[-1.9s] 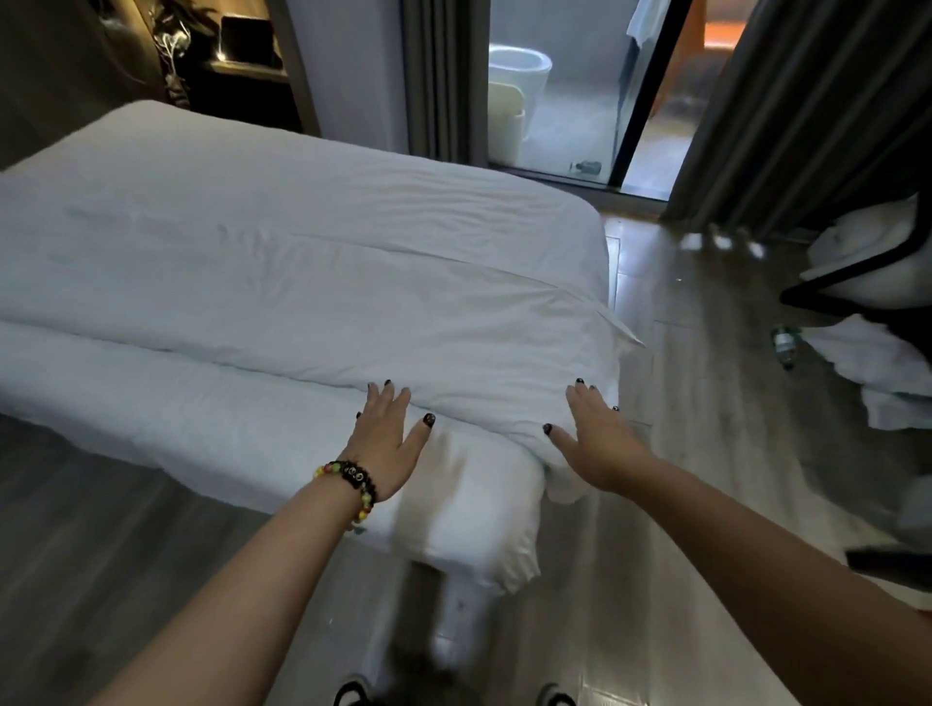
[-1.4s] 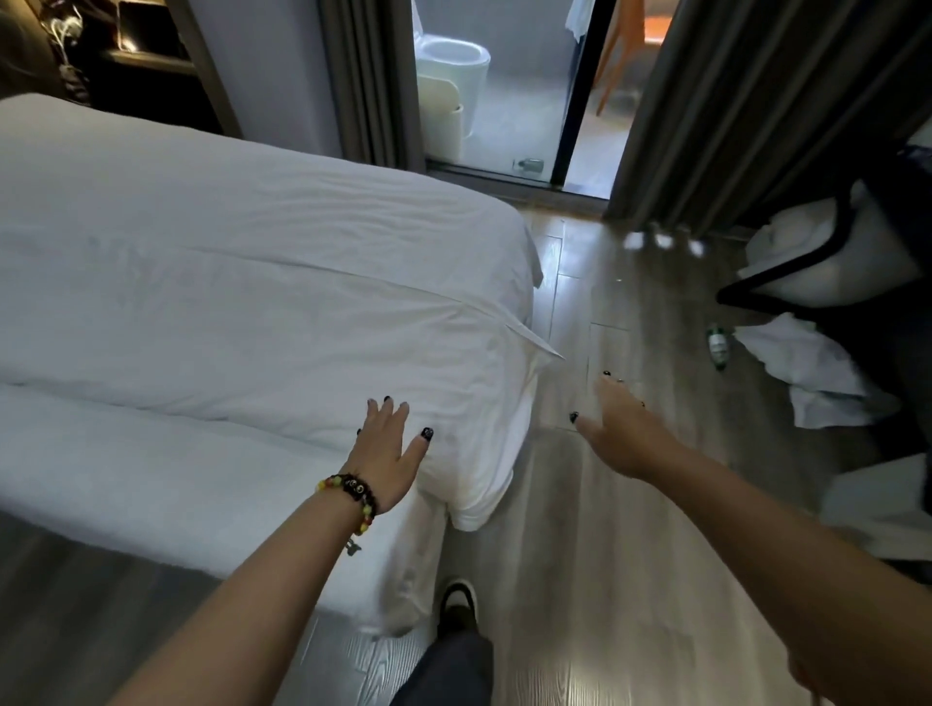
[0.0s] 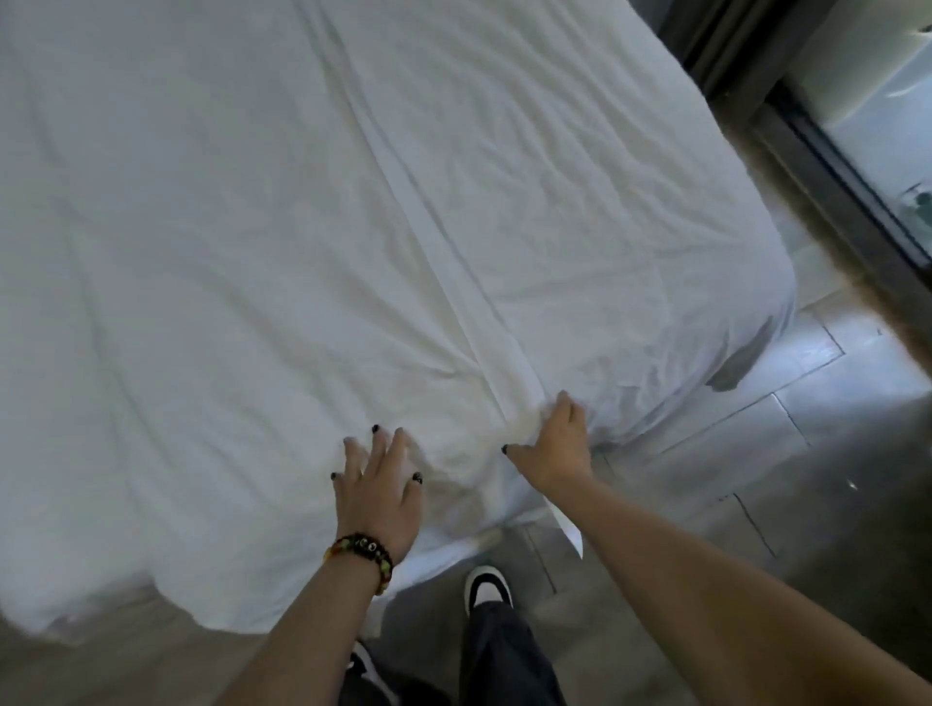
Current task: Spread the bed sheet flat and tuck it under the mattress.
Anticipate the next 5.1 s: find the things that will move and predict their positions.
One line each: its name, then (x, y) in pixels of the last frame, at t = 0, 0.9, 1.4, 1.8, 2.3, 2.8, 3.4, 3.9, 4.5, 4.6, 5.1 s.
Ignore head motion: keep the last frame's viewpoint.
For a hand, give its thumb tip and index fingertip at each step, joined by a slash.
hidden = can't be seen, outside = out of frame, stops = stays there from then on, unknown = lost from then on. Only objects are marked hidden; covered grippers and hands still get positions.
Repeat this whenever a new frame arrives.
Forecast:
white bed sheet (duvet): (422, 277) (395, 303) (421, 336) (427, 346) (435, 359) (437, 366) (433, 369) (415, 301) (415, 301) (415, 301) (423, 252)
left hand: (412, 469)/(398, 422) (346, 653)/(316, 595) (310, 647)/(242, 629) unknown
right hand: (503, 444)/(561, 391) (471, 505)/(462, 497) (446, 556)/(447, 544) (374, 635)/(383, 608) (349, 627)/(353, 612) (357, 679)/(363, 675) (421, 661)/(408, 657) (550, 572)/(555, 505) (683, 437)/(687, 414) (691, 409)/(698, 390) (803, 361)/(793, 362)

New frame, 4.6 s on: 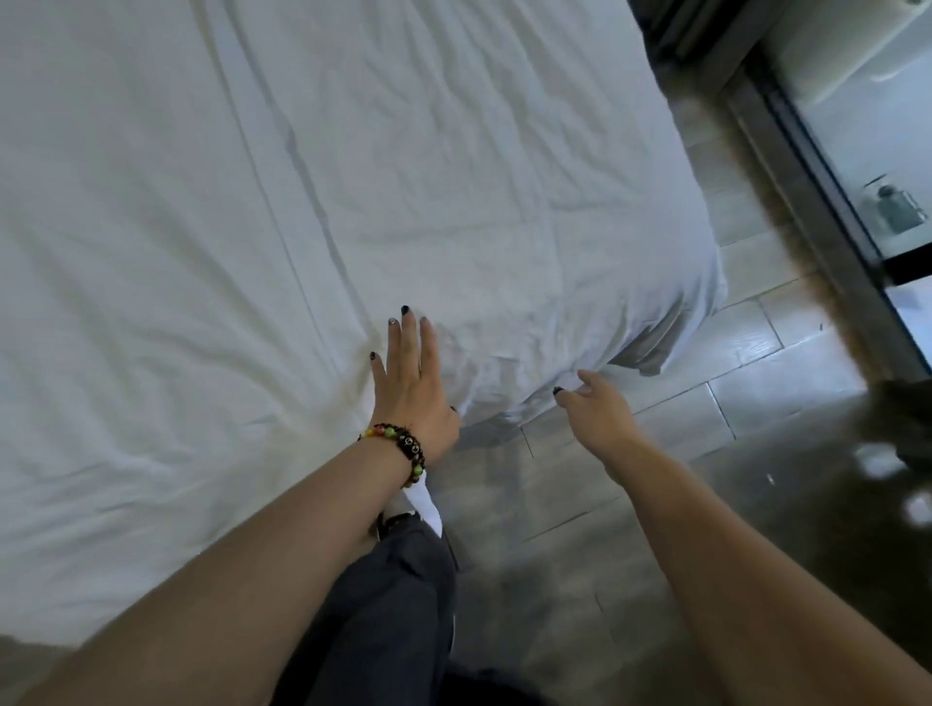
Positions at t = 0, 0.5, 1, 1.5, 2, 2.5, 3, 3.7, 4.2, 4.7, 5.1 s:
white bed sheet (duvet): (335, 233) (347, 197) (419, 177) (412, 181) (484, 171) (460, 104) (410, 120) (412, 185) (209, 293) (94, 322) (141, 324)
left hand: (446, 398)/(418, 315) (595, 340)/(597, 269) (714, 239)/(706, 195) (700, 219)/(693, 200) (707, 212)/(694, 206) (712, 200)/(684, 193) (620, 191)/(642, 201) (612, 163)/(562, 205) outside/(11, 363) outside outside/(2, 614)
right hand: (560, 385)/(579, 367) (698, 343)/(692, 343) (769, 282)/(779, 286) (708, 267)/(699, 287) (768, 253)/(756, 256) (743, 281)/(727, 259) (683, 383)/(682, 356) (579, 469)/(621, 484) outside outside/(21, 686) (205, 606)/(204, 550)

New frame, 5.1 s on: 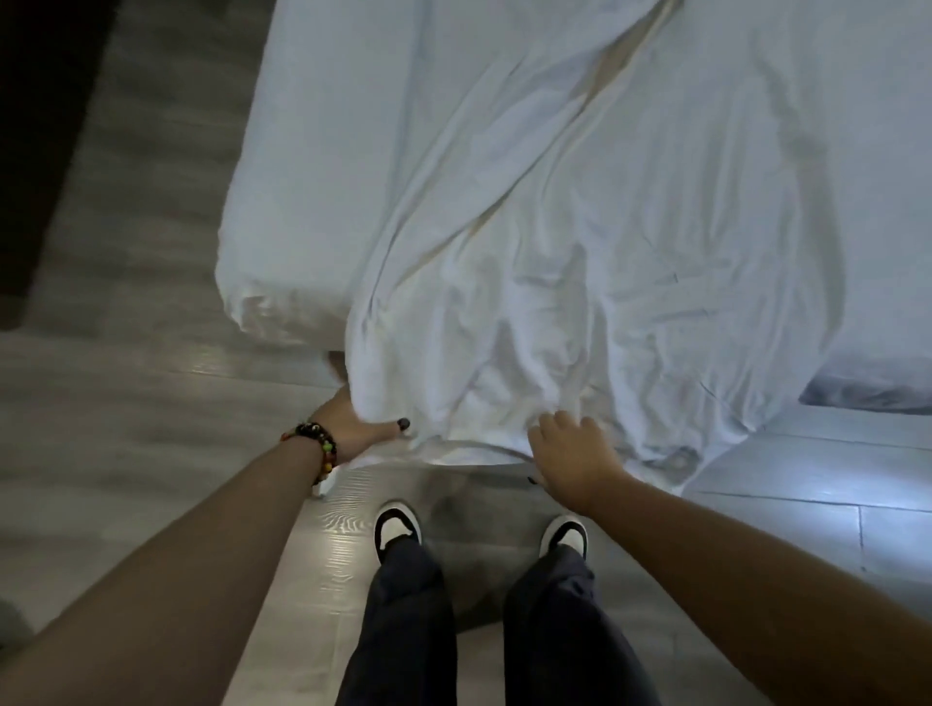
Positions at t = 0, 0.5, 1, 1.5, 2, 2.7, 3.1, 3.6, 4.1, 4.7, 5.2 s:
white bed sheet (duvet): (597, 233) (580, 294) (586, 237) (586, 196) (534, 177) outside stops
left hand: (419, 424)/(393, 396) (358, 507)/(344, 488) (387, 445)/(364, 402) (451, 148)/(440, 155) (393, 119)/(371, 99) unknown
right hand: (533, 467)/(538, 425) (504, 472)/(495, 456) (472, 400)/(473, 392) (538, 20)/(566, 74) (483, 89)/(495, 99) outside unknown

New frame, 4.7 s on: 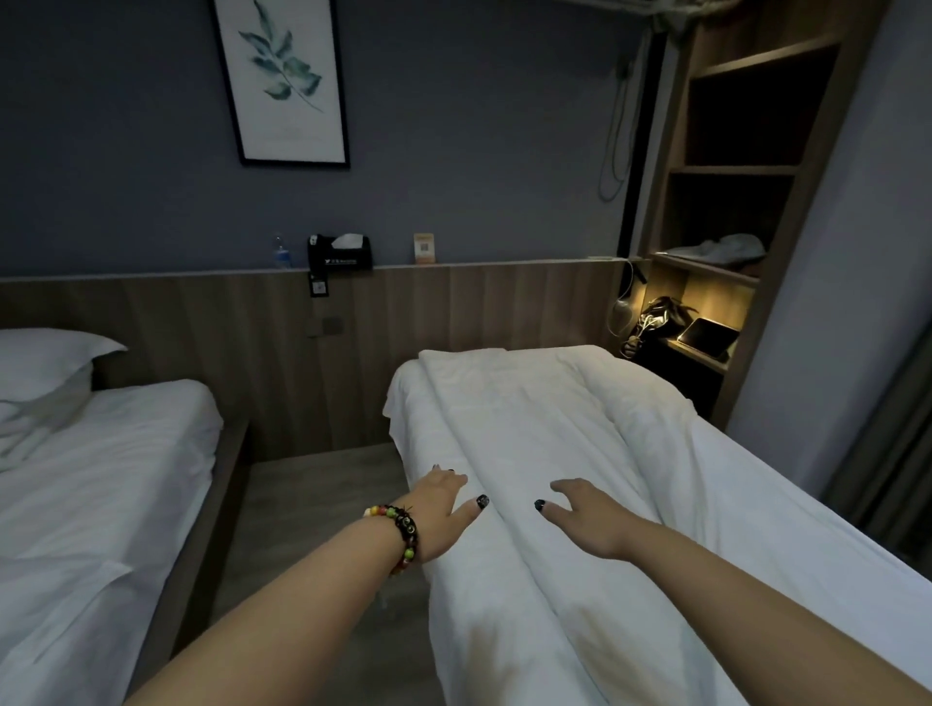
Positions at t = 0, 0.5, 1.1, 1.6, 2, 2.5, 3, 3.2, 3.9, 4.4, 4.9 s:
white bed sheet (duvet): (582, 466) (582, 466) (582, 466) (582, 466) (582, 466) (582, 466) (581, 400) (591, 414) (628, 418) (612, 410) (558, 391)
left hand: (482, 496)/(462, 469) (401, 380)/(397, 368) (450, 327)/(449, 323) (462, 311)/(463, 311) (476, 313)/(481, 315) (526, 322)/(530, 324) (607, 380)/(605, 381) (615, 396)/(611, 398) (664, 423)/(639, 446) (613, 436)/(615, 437) (572, 428)/(576, 426)
right hand: (538, 498)/(553, 477) (448, 397)/(472, 385) (489, 344)/(507, 342) (485, 329)/(504, 333) (497, 333)/(516, 342) (563, 356)/(582, 365) (677, 453)/(698, 467) (682, 493)/(703, 509) (623, 457)/(629, 459) (639, 435)/(636, 442) (585, 410)/(590, 410)

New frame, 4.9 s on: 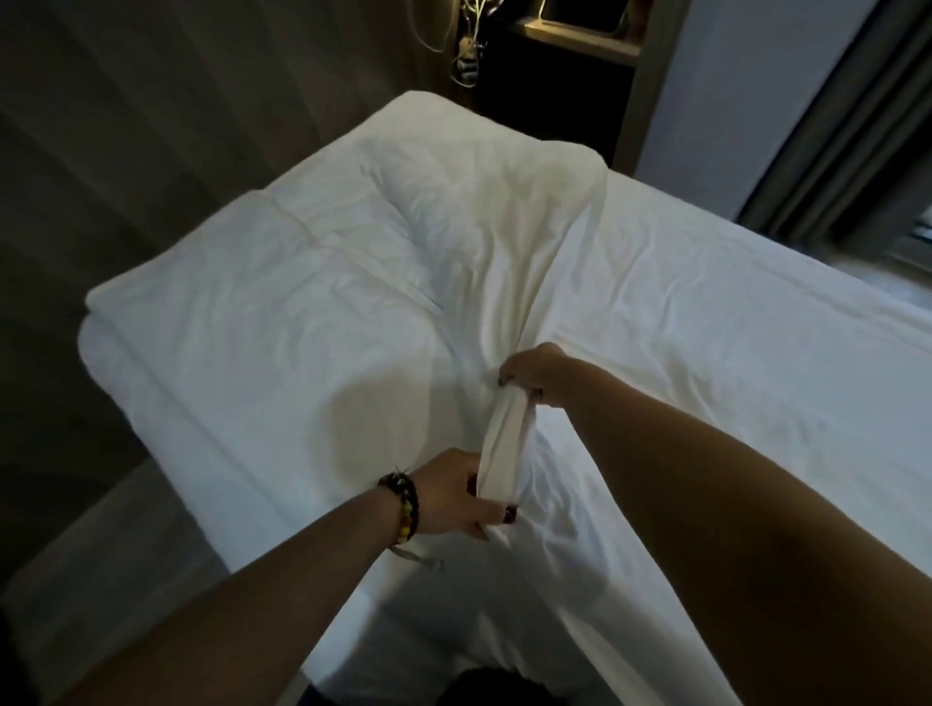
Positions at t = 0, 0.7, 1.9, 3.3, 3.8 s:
white bed sheet (duvet): (422, 378) (418, 408) (293, 354) (283, 392) (278, 415)
left hand: (515, 514)/(517, 488) (333, 400)/(336, 428) (143, 300)/(166, 308) (59, 387)/(107, 363) (13, 246)/(43, 251)
right hand: (502, 383)/(515, 377) (307, 563)/(331, 500) (123, 381)/(137, 324) (218, 337)/(223, 342) outside

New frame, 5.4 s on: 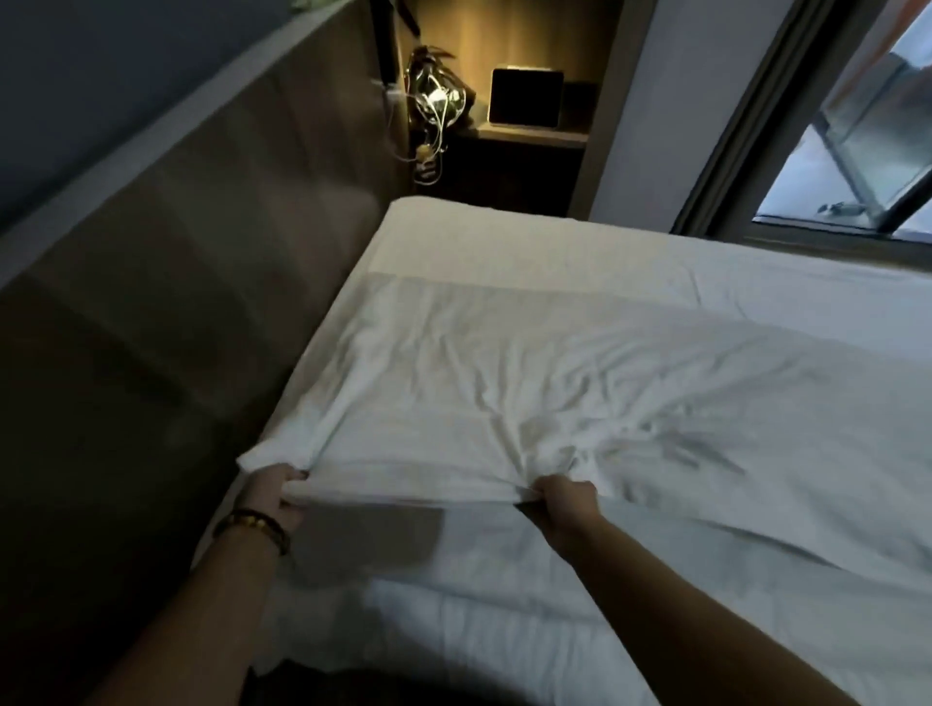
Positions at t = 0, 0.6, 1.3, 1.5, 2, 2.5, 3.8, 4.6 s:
white bed sheet (duvet): (553, 408) (525, 443) (605, 457) (650, 471) (617, 452) (617, 452) outside outside
left hand: (307, 469)/(316, 455) (318, 511)/(313, 538) (451, 572)/(421, 608) (517, 599)/(504, 600) (753, 611)/(713, 624) (905, 635)/(904, 650) outside outside
right hand: (532, 492)/(539, 477) (496, 560)/(490, 595) (683, 612)/(670, 625) (759, 661)/(748, 672) outside outside outside outside

